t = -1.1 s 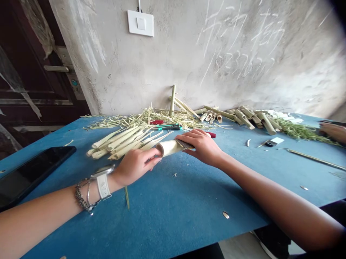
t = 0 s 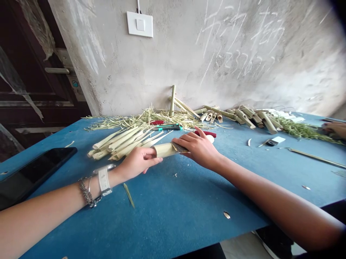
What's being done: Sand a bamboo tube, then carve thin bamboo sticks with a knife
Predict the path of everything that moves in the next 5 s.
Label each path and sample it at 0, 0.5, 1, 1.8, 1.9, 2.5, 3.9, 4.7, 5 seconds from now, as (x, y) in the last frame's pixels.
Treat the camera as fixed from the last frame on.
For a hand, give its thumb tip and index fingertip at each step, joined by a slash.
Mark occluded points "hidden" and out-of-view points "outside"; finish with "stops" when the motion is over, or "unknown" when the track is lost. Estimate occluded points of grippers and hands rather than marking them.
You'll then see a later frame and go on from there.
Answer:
left hand: (162, 159)/(161, 161) (163, 161)/(157, 169) (159, 150)/(155, 156) (161, 150)/(153, 159) (160, 150)/(153, 159) (161, 156)/(152, 163) (161, 156)/(158, 165) (162, 158)/(153, 173) (162, 156)/(156, 168)
right hand: (180, 151)/(173, 141) (183, 149)/(175, 142) (183, 143)/(175, 139) (183, 146)/(174, 140) (182, 148)/(174, 140) (183, 150)/(175, 140) (183, 149)/(176, 140) (180, 152)/(173, 142) (181, 151)/(174, 141)

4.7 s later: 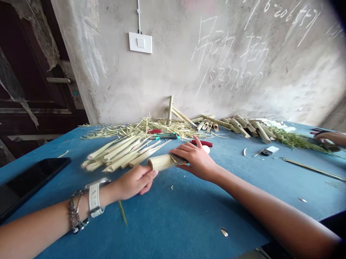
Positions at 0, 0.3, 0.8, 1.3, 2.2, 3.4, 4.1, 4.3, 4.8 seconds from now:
thick pale bamboo tube: (177, 158) (179, 157) (182, 152) (176, 160) (180, 154) (175, 160) (179, 155) (176, 158) (191, 139)
folded dark sandpaper: (180, 160) (180, 157) (187, 151) (180, 160) (184, 153) (178, 160) (184, 153) (180, 157) (185, 151)
left hand: (158, 170)/(149, 186) (158, 168)/(152, 180) (154, 165)/(159, 162) (162, 184)/(153, 187) (159, 171)/(159, 172) (159, 173)/(166, 167) (159, 172)/(160, 171) (161, 177)/(155, 180) (151, 161)/(151, 167)
right hand: (177, 163)/(170, 152) (178, 162)/(171, 151) (183, 156)/(175, 146) (177, 163)/(169, 154) (182, 159)/(174, 149) (177, 165)/(169, 154) (182, 160)/(174, 149) (179, 163)/(172, 151) (189, 147)/(174, 144)

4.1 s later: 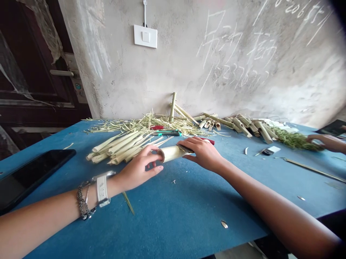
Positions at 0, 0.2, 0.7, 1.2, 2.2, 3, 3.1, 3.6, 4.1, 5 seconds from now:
thick pale bamboo tube: (182, 150) (178, 153) (194, 135) (186, 122) (196, 127) (178, 149) (179, 150) (179, 152) (169, 169) (183, 172)
folded dark sandpaper: (186, 149) (183, 153) (188, 146) (180, 151) (184, 136) (193, 154) (194, 155) (195, 155) (177, 168) (186, 151)
left hand: (162, 166)/(163, 165) (164, 171)/(158, 173) (155, 155)/(155, 161) (155, 156)/(156, 160) (159, 159)/(156, 143) (159, 163)/(160, 155) (159, 164)/(160, 156) (159, 165)/(160, 157) (154, 153)/(161, 155) (161, 186)/(180, 186)
right hand: (184, 156)/(177, 145) (181, 159)/(175, 147) (192, 143)/(177, 140) (182, 134)/(170, 144) (187, 133)/(174, 130) (182, 153)/(176, 145) (182, 153)/(175, 144) (183, 154)/(176, 144) (175, 169)/(165, 165) (188, 153)/(175, 142)

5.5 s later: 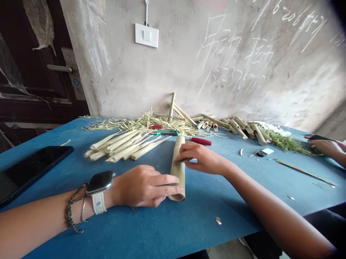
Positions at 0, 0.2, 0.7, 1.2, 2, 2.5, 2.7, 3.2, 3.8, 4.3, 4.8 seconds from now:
thick pale bamboo tube: (178, 168) (179, 166) (178, 168) (171, 164) (167, 162) (167, 160) (169, 167) (171, 170) (171, 174) (170, 172) (168, 172)
folded dark sandpaper: (185, 159) (186, 156) (185, 164) (192, 145) (178, 158) (175, 178) (180, 149) (177, 178) (176, 170) (176, 159) (174, 160)
left hand: (164, 194)/(182, 194) (163, 192)/(183, 193) (162, 193)/(181, 195) (160, 185)/(163, 184) (165, 185)/(169, 180) (163, 184)/(169, 182) (165, 194)/(173, 193) (168, 204)/(174, 201) (168, 207)/(174, 200) (166, 210)/(172, 199) (168, 207)/(178, 197)
right hand: (185, 160)/(175, 162) (187, 163)/(175, 167) (186, 164)/(175, 166) (190, 146)/(179, 142) (177, 163)/(161, 162) (180, 167)/(160, 168) (185, 154)/(167, 149) (185, 164)/(165, 169) (182, 168)/(165, 170) (179, 175)/(164, 159) (176, 174)/(163, 160)

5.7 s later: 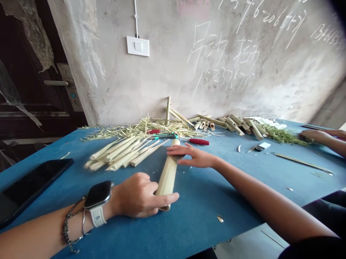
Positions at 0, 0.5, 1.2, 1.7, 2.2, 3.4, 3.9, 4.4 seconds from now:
folded dark sandpaper: (177, 156) (179, 151) (176, 160) (184, 150) (173, 162) (173, 165) (173, 166) (174, 162)
left hand: (159, 203)/(176, 199) (159, 197)/(174, 194) (159, 195)/(174, 191) (156, 195)/(175, 190) (156, 194)/(174, 188) (158, 197)/(174, 188) (161, 202)/(175, 188) (162, 205)/(175, 189)
right hand: (179, 166)/(167, 155) (182, 163)/(169, 151) (183, 166)/(166, 159) (185, 162)/(170, 151) (184, 170)/(163, 162) (183, 172)/(162, 166) (180, 175)/(162, 167) (180, 170)/(163, 161)

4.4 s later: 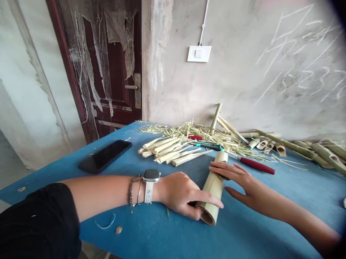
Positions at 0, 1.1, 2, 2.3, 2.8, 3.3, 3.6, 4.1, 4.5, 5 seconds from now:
thick pale bamboo tube: (215, 186) (210, 177) (214, 169) (212, 171) (212, 166) (219, 176) (215, 172) (217, 173) stops
folded dark sandpaper: (221, 175) (229, 175) (236, 168) (231, 175) (244, 171) (251, 177) (242, 172) (225, 177) (221, 181) (221, 173)
left hand: (203, 216)/(220, 206) (199, 179)/(204, 171) (202, 172)/(203, 185) (199, 169)/(201, 192) (194, 163)/(199, 187) (198, 170)/(202, 163) (198, 181)/(200, 169) (205, 181)/(200, 173) stops
right hand: (227, 188)/(209, 170) (236, 182)/(215, 159) (231, 179)/(222, 162) (228, 181)/(217, 160) (232, 180)/(225, 163) (248, 188)/(234, 171) (236, 185)/(225, 164) (224, 191)/(216, 163) (226, 194)/(215, 162) (225, 177)/(215, 161)

